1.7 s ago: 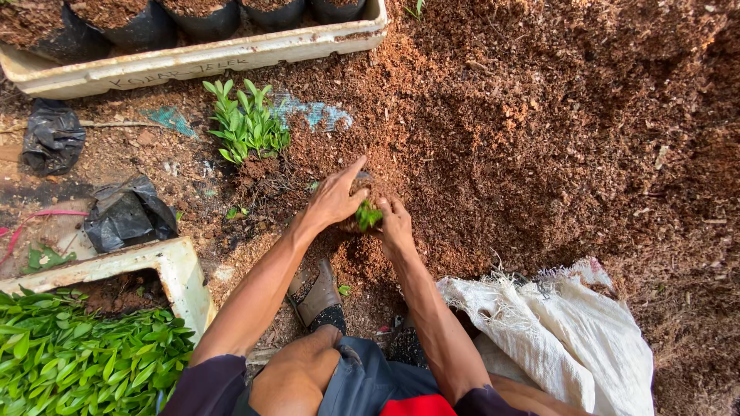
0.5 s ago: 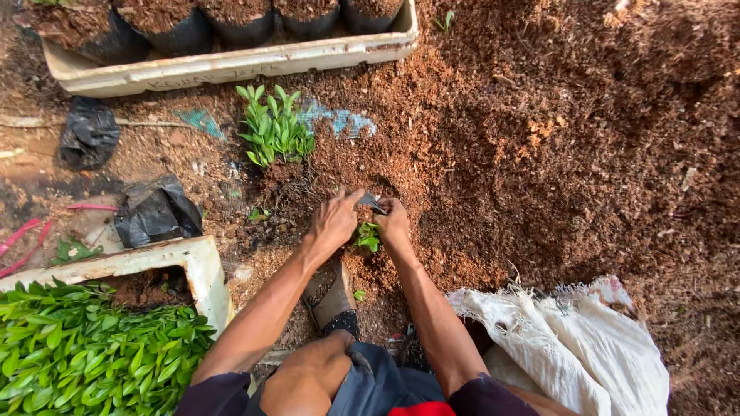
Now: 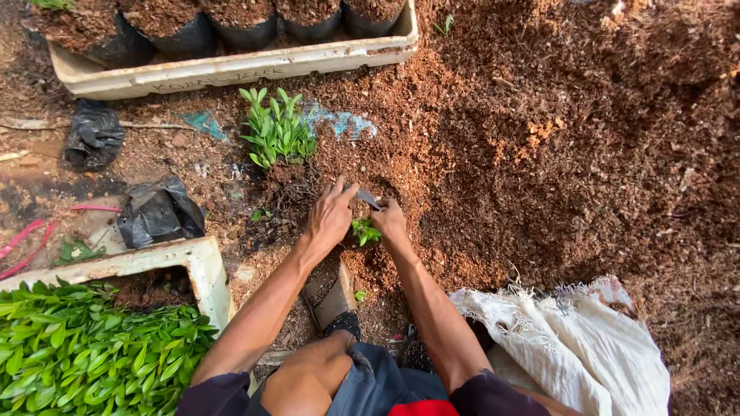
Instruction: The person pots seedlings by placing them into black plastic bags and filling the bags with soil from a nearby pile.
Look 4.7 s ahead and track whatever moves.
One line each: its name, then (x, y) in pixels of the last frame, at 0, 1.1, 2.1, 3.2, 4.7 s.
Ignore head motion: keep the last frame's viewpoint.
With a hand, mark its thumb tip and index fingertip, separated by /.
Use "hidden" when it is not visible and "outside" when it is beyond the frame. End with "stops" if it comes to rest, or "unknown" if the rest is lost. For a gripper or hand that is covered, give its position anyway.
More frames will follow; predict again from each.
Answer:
left hand: (339, 191)/(363, 175) (339, 216)/(342, 180) (350, 232)/(356, 221) (327, 205)/(310, 190) (345, 195)/(365, 187)
right hand: (372, 215)/(375, 202) (374, 211)/(377, 194) (371, 239)/(367, 190) (436, 176)/(467, 161) (370, 206)/(375, 197)

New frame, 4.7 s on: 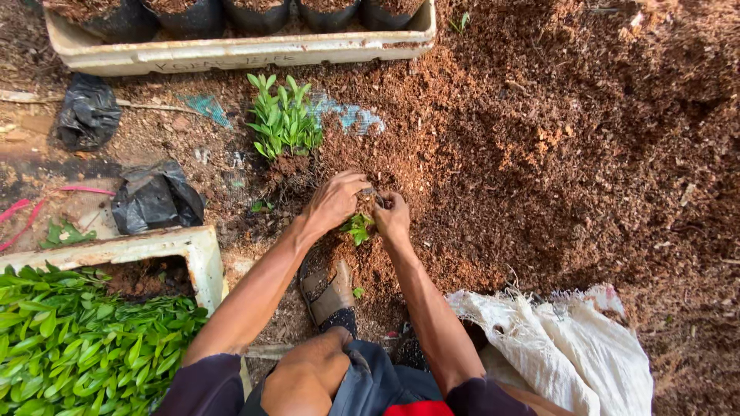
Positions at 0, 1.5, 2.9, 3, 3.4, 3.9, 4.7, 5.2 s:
black plastic bag with seedling: (363, 213) (356, 203) (351, 201) (352, 202) (351, 200) (363, 205) (355, 202) (358, 198)
left hand: (349, 191)/(370, 184) (337, 199)/(340, 177) (338, 208)/(338, 169) (334, 191)/(331, 162) (342, 194)/(319, 173) (360, 208)/(364, 189) (359, 227)/(332, 176) (359, 199)/(359, 187)
right hand: (373, 203)/(379, 194) (365, 201)/(362, 194) (369, 204)/(376, 188) (370, 201)/(386, 181) (407, 296)/(403, 274) (384, 217)/(381, 195) (405, 215)/(393, 200) (372, 217)/(370, 207)

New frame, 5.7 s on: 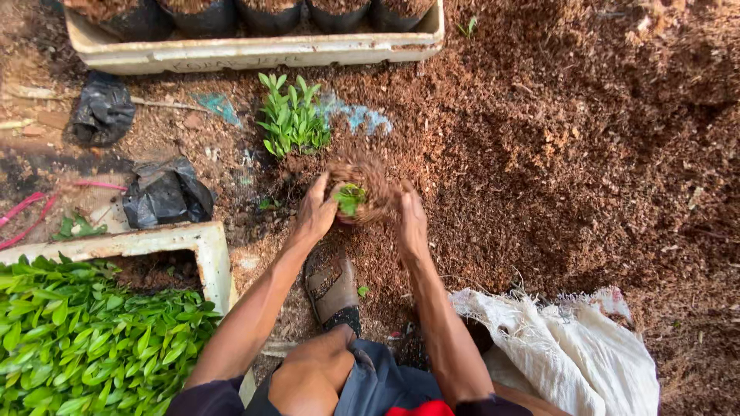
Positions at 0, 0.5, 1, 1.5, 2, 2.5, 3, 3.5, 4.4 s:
black plastic bag with seedling: (360, 195) (364, 193) (367, 192) (366, 201) (368, 191) (363, 190) (362, 193) outside outside
left hand: (342, 184)/(339, 170) (356, 184)/(353, 152) (366, 199)/(363, 186) (354, 168)/(353, 148) (348, 179)/(348, 184) (352, 169)/(357, 158) (354, 168)/(338, 159) (245, 133)/(217, 112) (253, 147)/(234, 109)
right hand: (405, 193)/(401, 183) (406, 228)/(400, 221) (376, 203)/(373, 196) (389, 183)/(406, 171) (419, 194)/(407, 189) (413, 229)/(412, 225) (385, 187)/(385, 173) outside outside

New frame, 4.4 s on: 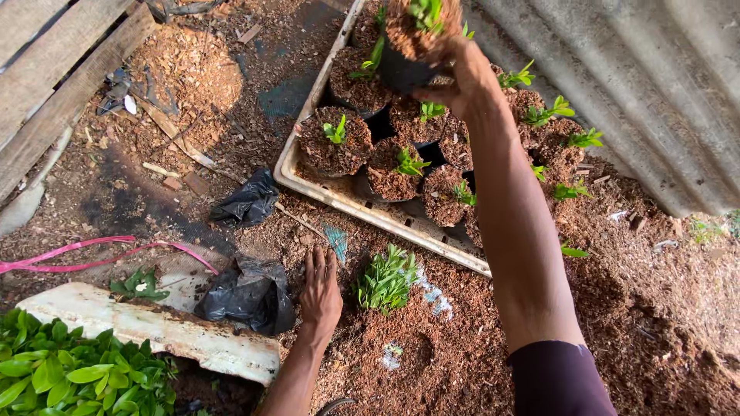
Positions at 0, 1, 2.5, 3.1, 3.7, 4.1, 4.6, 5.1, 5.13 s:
left hand: (326, 287)/(330, 250) (370, 331)/(369, 313) outside outside outside outside outside outside outside
right hand: (449, 41)/(444, 47) (420, 315)/(419, 303) outside outside outside outside outside outside outside

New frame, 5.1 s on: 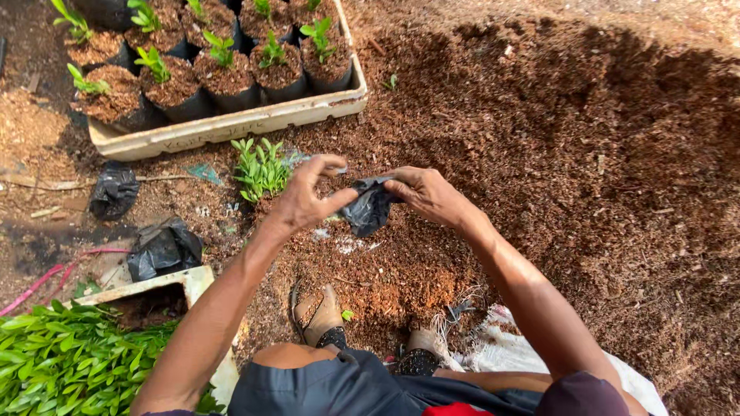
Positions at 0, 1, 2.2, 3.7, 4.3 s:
black plastic planting bag: (369, 205) (327, 212) (344, 231) (331, 236) (336, 233)
left hand: (351, 196)/(346, 176) (312, 219)/(310, 200) (334, 239)/(338, 233) (330, 255)/(301, 234) (320, 249)/(300, 241)
right hand: (388, 182)/(378, 180) (362, 248)/(364, 257) (347, 246)/(349, 238) (409, 194)/(422, 161) (438, 90)/(469, 62)

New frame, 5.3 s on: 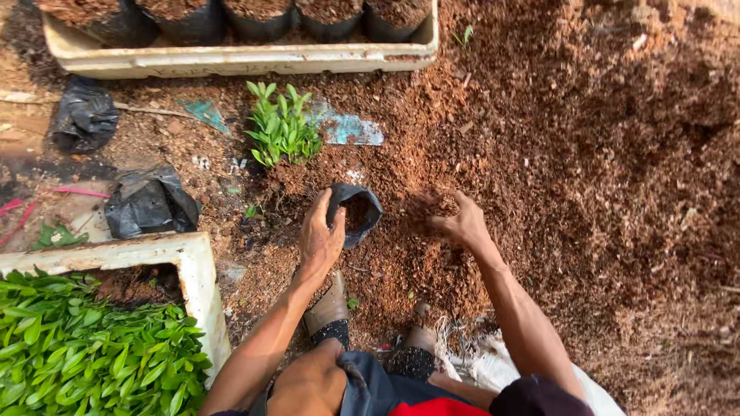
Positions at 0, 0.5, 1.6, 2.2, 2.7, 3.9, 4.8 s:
black plastic planting bag: (354, 214) (361, 209) (371, 214) (373, 211) (372, 212) (370, 217) (381, 215)
left hand: (341, 208)/(327, 187) (337, 209)/(336, 193) (365, 214)/(332, 189) (351, 205)/(353, 180) (355, 213)/(357, 198) (354, 211)/(336, 194) (372, 193)/(372, 201)
right hand: (429, 216)/(447, 199) (355, 220)/(358, 211) (401, 237)/(401, 215) (386, 223)/(399, 197) (396, 216)/(397, 210) (448, 237)/(495, 228) (383, 225)/(380, 222)

